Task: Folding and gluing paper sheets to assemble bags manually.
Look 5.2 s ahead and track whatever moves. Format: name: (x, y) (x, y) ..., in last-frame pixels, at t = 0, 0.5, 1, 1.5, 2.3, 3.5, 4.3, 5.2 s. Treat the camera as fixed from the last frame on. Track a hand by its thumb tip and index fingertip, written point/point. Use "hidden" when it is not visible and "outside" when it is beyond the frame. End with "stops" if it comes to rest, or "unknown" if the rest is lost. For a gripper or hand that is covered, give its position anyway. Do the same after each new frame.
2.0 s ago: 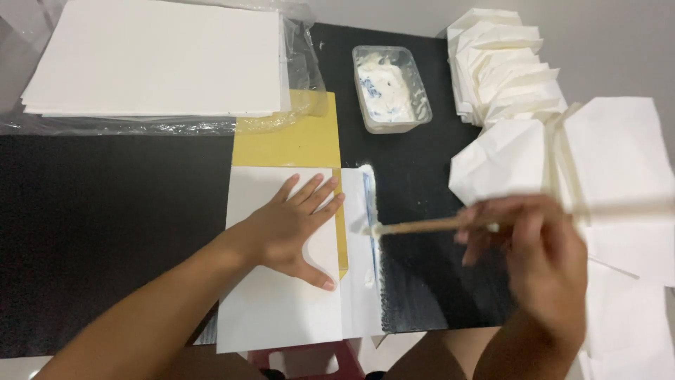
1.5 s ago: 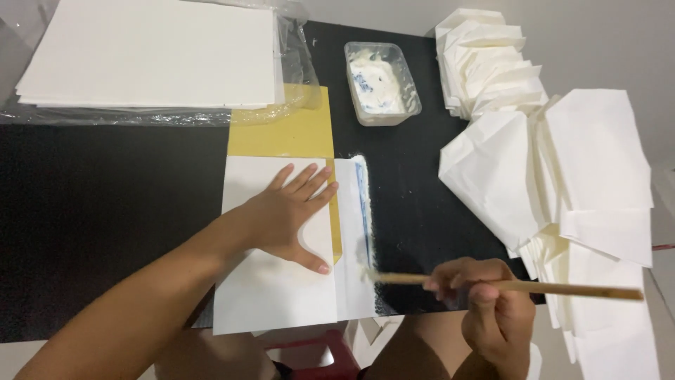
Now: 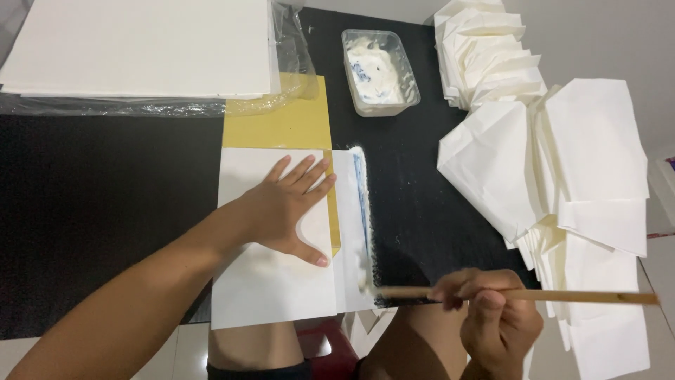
wooden glue brush: (510, 294) (515, 246) (480, 255) (444, 172) (435, 96) (443, 98) (487, 107) (432, 121)
left hand: (318, 268)/(332, 179) (319, 267)/(332, 180) (321, 268)/(333, 179) (329, 266)/(333, 182) (332, 263)/(334, 179) (323, 265)/(334, 179) stops
right hand: (489, 289)/(467, 294) (495, 237)/(481, 235) (480, 244)/(458, 261) (446, 153)/(428, 181) (430, 87)/(416, 104) (430, 100)/(427, 103) (468, 108)/(463, 106) (416, 122)/(413, 131)

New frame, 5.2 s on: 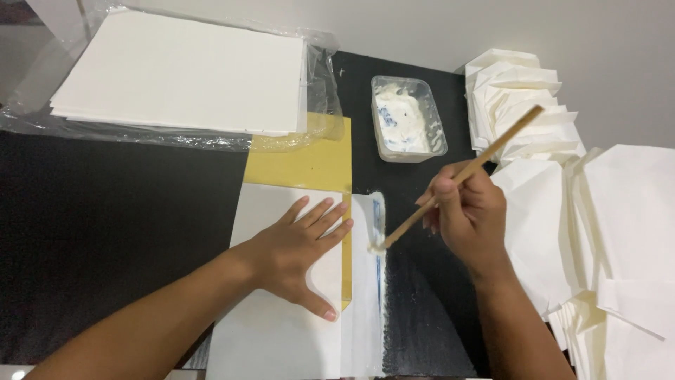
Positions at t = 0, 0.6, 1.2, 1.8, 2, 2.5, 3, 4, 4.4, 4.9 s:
wooden glue brush: (459, 178) (411, 242) (422, 268) (513, 154) (506, 160) (485, 170) (470, 174) (419, 217) (409, 250) (415, 287)
right hand: (440, 178)/(437, 186) (402, 242)/(405, 240) (423, 277)/(418, 259) (532, 147)/(496, 151) (506, 159)/(481, 158) (479, 172)/(458, 174) (473, 166)/(450, 183) (417, 198)/(413, 218) (406, 234)/(405, 250) (421, 287)/(414, 278)

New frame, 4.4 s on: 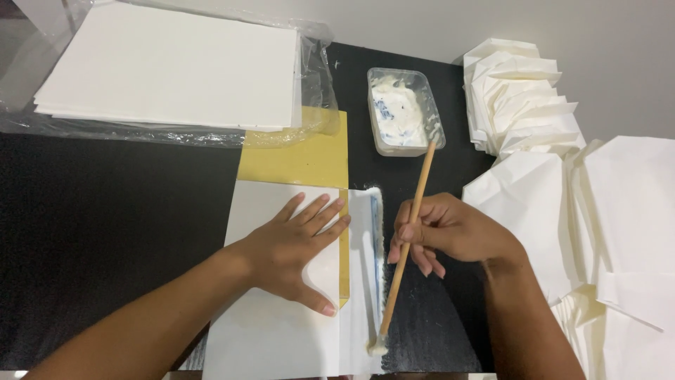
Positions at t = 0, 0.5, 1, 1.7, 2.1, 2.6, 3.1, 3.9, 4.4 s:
wooden glue brush: (407, 245) (414, 282) (426, 273) (459, 207) (468, 207) (457, 194) (462, 188) (467, 189) (519, 194)
right hand: (404, 229)/(404, 244) (420, 281)/(412, 273) (433, 249)/(428, 240) (464, 196)/(445, 190) (440, 222)/(430, 218) (413, 241)/(410, 233) (407, 232)/(412, 230) (401, 200)/(404, 194) (426, 189)/(433, 187)

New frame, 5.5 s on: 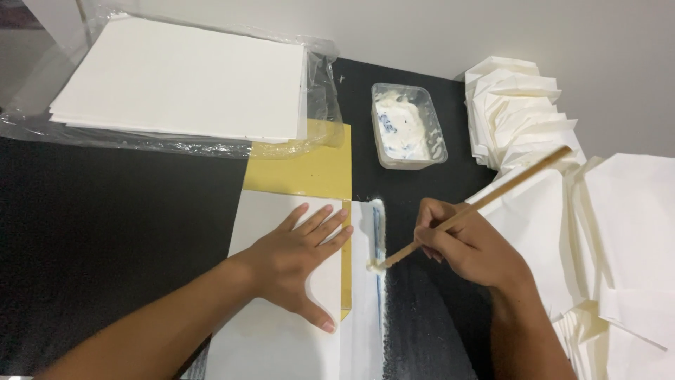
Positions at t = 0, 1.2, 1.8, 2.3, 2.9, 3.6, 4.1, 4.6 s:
wooden glue brush: (471, 209) (489, 213) (483, 178) (482, 161) (477, 171) (469, 186) stops
folded white paper sheet: (301, 289) (300, 292) (309, 295) (308, 281) (313, 280) (311, 295) (305, 293) (307, 275)
left hand: (325, 335)/(348, 233) (327, 332)/(351, 232) (348, 277)/(345, 220) (341, 270)/(341, 218) (345, 274)/(345, 217) (347, 258)/(347, 215) outside/(331, 266) outside/(308, 326)
right hand: (421, 233)/(431, 249) (478, 227)/(468, 227) (451, 162)/(446, 151) (452, 165)/(451, 144) (440, 173)/(459, 143) unknown

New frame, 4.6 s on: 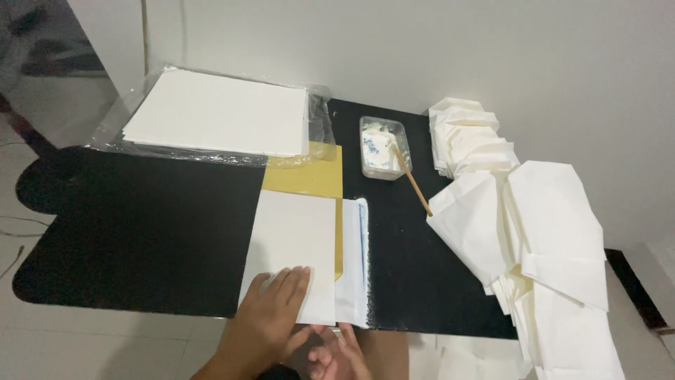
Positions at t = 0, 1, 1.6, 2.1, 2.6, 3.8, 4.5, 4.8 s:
folded white paper sheet: (305, 258) (308, 261) (311, 257) (312, 257) (311, 256) (300, 277) (286, 291) (289, 293)
yellow cardboard template: (303, 182) (306, 184) (308, 181) (308, 179) (309, 180) (301, 192) (298, 199) (300, 201)
left hand: (311, 329)/(307, 278) (266, 243)/(237, 238) (283, 232)/(252, 217) (267, 233)/(248, 233) (267, 232)/(271, 239) (251, 249)/(255, 255) (241, 270)/(230, 240) (295, 302)/(290, 258)
right hand: (342, 339)/(333, 316) (344, 322)/(336, 345) (345, 323)/(335, 341) (344, 312)/(333, 327) (341, 327)/(334, 312) (361, 269)/(342, 256) (378, 262)/(355, 261) (361, 262)/(357, 255)

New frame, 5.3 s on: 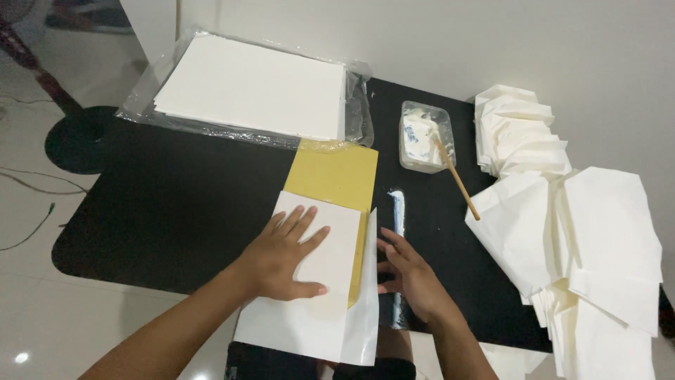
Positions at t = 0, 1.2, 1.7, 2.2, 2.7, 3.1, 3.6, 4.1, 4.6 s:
folded white paper sheet: (313, 277) (306, 269) (307, 268) (313, 259) (313, 255) (321, 243) (327, 247) stops
yellow cardboard template: (331, 184) (332, 181) (332, 181) (332, 175) (331, 171) (334, 164) (338, 169) stops
left hand: (325, 291)/(326, 230) (337, 291)/(360, 227) (333, 291)/(357, 231) (332, 281)/(355, 225) (329, 277)/(355, 219) (341, 259)/(360, 207) (326, 322)/(336, 282) (320, 330)/(329, 277) (323, 324)/(316, 265)
right hand: (390, 248)/(381, 233) (357, 287)/(374, 227) (353, 285)/(372, 227) (342, 297)/(347, 248) (341, 302)/(354, 260) (330, 353)/(340, 306) (497, 309)/(491, 297) outside/(494, 357) (341, 337)/(363, 286)

